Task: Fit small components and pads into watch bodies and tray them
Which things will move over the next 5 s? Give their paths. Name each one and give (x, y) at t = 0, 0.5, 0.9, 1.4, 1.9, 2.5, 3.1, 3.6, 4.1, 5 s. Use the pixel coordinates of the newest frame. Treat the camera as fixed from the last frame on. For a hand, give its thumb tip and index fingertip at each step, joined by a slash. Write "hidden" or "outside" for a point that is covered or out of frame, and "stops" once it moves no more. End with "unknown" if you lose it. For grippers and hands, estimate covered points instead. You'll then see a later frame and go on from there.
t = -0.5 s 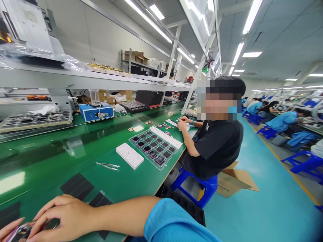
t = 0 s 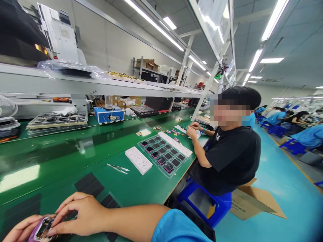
purple watch body with yellow battery: (43, 229) (48, 225) (37, 229) (42, 231) (44, 232) (23, 234) (50, 235) (50, 236) outside outside
right hand: (43, 241)/(49, 227) (47, 236)/(56, 228) (117, 155)/(116, 158) (58, 220)/(55, 223) (62, 221)/(56, 226) (52, 227)/(61, 217) (58, 220)/(55, 217) (62, 212)/(58, 207) outside outside

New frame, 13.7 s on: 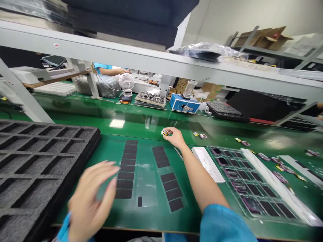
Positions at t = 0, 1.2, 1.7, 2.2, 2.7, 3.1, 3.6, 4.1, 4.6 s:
silver watch body: (167, 133) (139, 175) (76, 145) (76, 146) stops
purple watch body with yellow battery: (203, 136) (203, 136) (203, 136) (203, 136) (194, 134) (167, 145) (144, 160) (146, 163) (146, 160)
left hand: (124, 170)/(127, 161) (143, 192)/(139, 169) (76, 149)/(76, 139) unknown
right hand: (164, 137)/(163, 131) (157, 161)/(150, 157) (154, 161)/(151, 158) (196, 122)/(193, 118) (189, 135)/(191, 133) (165, 149)/(163, 138) (150, 170)/(146, 164) (149, 166)/(148, 166) (154, 164)/(153, 164)

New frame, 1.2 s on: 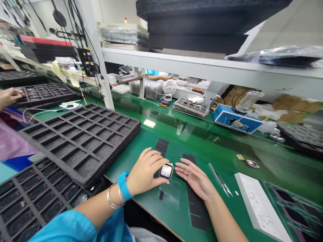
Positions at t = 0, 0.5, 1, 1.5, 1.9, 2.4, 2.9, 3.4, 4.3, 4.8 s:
silver watch body: (166, 171) (124, 129) stops
purple watch body with yellow battery: (252, 164) (252, 164) (252, 164) (243, 158) (203, 155) (174, 160) stops
left hand: (170, 185)/(170, 164) (125, 132)/(126, 125) unknown
right hand: (188, 166)/(181, 160) (185, 165)/(181, 162) (252, 142)/(249, 137) (235, 158)/(238, 157) (200, 158)/(200, 146) (179, 172)/(177, 163) (179, 168)/(177, 167) (184, 167)/(183, 167) (181, 164)/(181, 165) (182, 165)/(178, 164)

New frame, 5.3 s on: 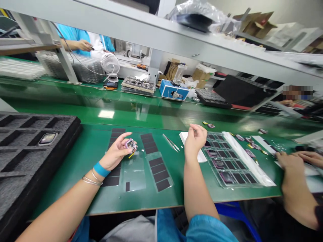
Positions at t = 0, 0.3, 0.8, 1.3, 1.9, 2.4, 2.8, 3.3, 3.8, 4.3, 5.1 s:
purple watch body with yellow battery: (131, 145) (131, 146) (128, 144) (135, 155) (129, 152) (129, 153) (129, 152) (130, 153) (130, 153) (133, 151) (133, 149)
small black adhesive pad: (128, 186) (128, 186) (128, 186) (128, 186) (128, 186) (124, 194) (134, 153) (132, 153) hidden hidden hidden
left hand: (133, 149)/(131, 133) (133, 150)/(132, 134) (131, 147)/(129, 135) (139, 153)/(142, 149) (134, 149)/(135, 147) (135, 149)/(135, 148) (136, 148)/(136, 148) (137, 147)/(138, 148) (136, 147)/(136, 147) (137, 152)/(139, 147) (137, 150)/(139, 143)
right hand: (191, 127)/(189, 125) (139, 148)/(139, 148) (142, 147)/(143, 142) (140, 148)/(136, 143) (130, 185)/(128, 185) (126, 193)/(125, 196) (135, 150)/(139, 151) (133, 152)/(138, 150) (134, 153)/(135, 152) (139, 145)/(139, 144) (136, 151)/(138, 143)

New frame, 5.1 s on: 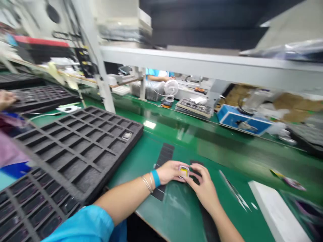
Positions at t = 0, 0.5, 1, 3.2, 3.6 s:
purple watch body with yellow battery: (184, 171) (184, 173) (156, 169) hidden (118, 146)
purple watch body with yellow battery: (293, 183) (293, 183) (293, 183) (293, 183) (265, 162)
left hand: (190, 175)/(190, 168) (187, 179)/(193, 172) (158, 169)/(161, 153) (199, 218)/(211, 194) (192, 196)/(195, 182)

